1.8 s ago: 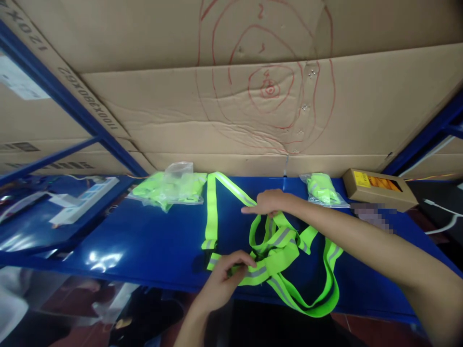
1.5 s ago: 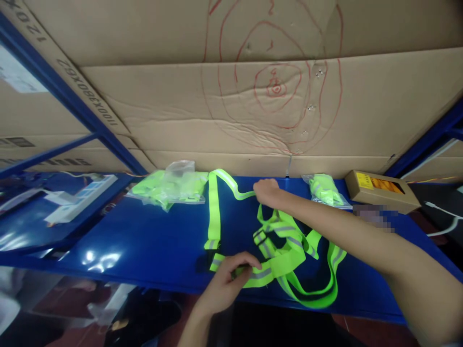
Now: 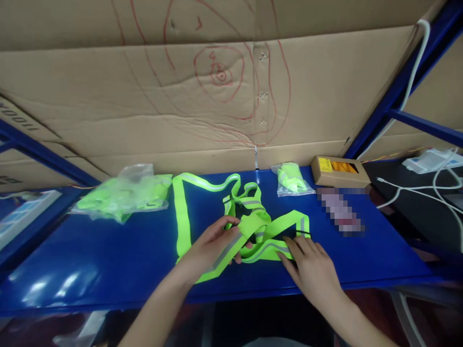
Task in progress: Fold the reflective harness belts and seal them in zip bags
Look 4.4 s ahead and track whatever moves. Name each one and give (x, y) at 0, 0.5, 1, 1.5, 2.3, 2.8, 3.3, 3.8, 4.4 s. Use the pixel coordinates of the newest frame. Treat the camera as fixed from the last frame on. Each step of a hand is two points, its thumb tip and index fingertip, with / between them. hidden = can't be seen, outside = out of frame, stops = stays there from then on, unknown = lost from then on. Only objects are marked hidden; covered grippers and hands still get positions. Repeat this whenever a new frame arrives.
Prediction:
neon green reflective harness belt: (252, 226) (248, 229) (247, 225) (251, 229) (258, 228) (256, 220) (262, 217) (259, 217) (256, 210)
left hand: (242, 226)/(240, 227) (239, 243)/(240, 229) (237, 240)/(238, 225) (239, 244)/(242, 228) (236, 198)/(240, 191) (231, 197)/(232, 180) (263, 231)/(263, 217) (255, 221)/(250, 222) (248, 217)/(256, 207)
right hand: (283, 250)/(284, 239) (272, 287)/(258, 266) (286, 260)/(276, 249) (278, 251)/(272, 236) (253, 186)/(257, 181) (266, 158)/(267, 154) (261, 161)/(263, 156) (265, 162)/(268, 158) (266, 173)/(270, 169)

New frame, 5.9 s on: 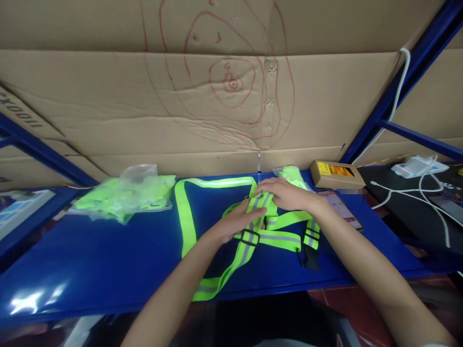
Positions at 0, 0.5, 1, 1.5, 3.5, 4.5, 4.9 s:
neon green reflective harness belt: (255, 217) (258, 222) (258, 223) (262, 219) (278, 208) (268, 179) (280, 181)
left hand: (268, 210)/(266, 203) (270, 215)/(269, 208) (270, 215)/(269, 200) (274, 223)/(274, 207) (271, 221)/(274, 237) (234, 163)/(225, 166) (253, 165)/(254, 167)
right hand: (278, 197)/(254, 197) (272, 218)/(253, 203) (266, 211)/(259, 202) (282, 206)/(272, 208) (291, 199)/(288, 178) (307, 129)/(297, 118) (308, 124)/(296, 111)

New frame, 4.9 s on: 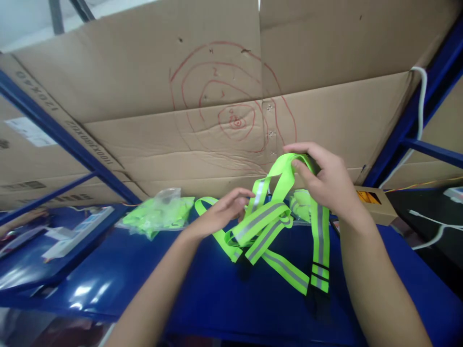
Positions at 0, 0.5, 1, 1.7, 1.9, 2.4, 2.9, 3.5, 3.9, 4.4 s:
neon green reflective harness belt: (271, 217) (277, 204) (275, 190) (267, 192) (266, 185) (262, 174) (246, 186) (248, 202) (267, 190) (269, 186)
left hand: (246, 200)/(252, 198) (224, 175)/(229, 168) (235, 178)/(230, 170) (229, 147)/(223, 138) (218, 127)/(213, 121) (181, 63)/(177, 67) (157, 18)/(161, 21) unknown
right hand: (296, 162)/(283, 151) (315, 157)/(302, 146) (335, 148)/(324, 143) (308, 175)/(302, 171) (301, 159)/(296, 164) (316, 153)/(311, 146) (301, 165)/(305, 154) (359, 175)/(336, 125) (375, 142)/(393, 102) (340, 140)/(343, 123)

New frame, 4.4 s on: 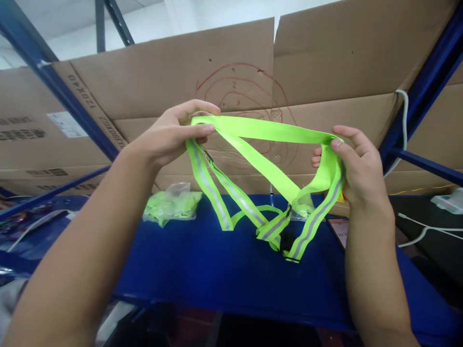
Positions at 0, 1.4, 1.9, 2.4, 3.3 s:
neon green reflective harness belt: (275, 175) (254, 182) (282, 170) (266, 172) (260, 173)
right hand: (329, 142)/(333, 131) (298, 170)/(305, 145) (336, 151)/(336, 124) (328, 155)/(333, 128) (290, 162)/(307, 131)

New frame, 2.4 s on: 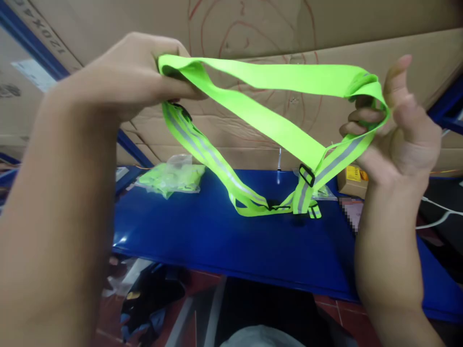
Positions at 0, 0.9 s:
neon green reflective harness belt: (286, 137) (274, 142)
right hand: (395, 106)/(404, 65) (317, 126)/(354, 75)

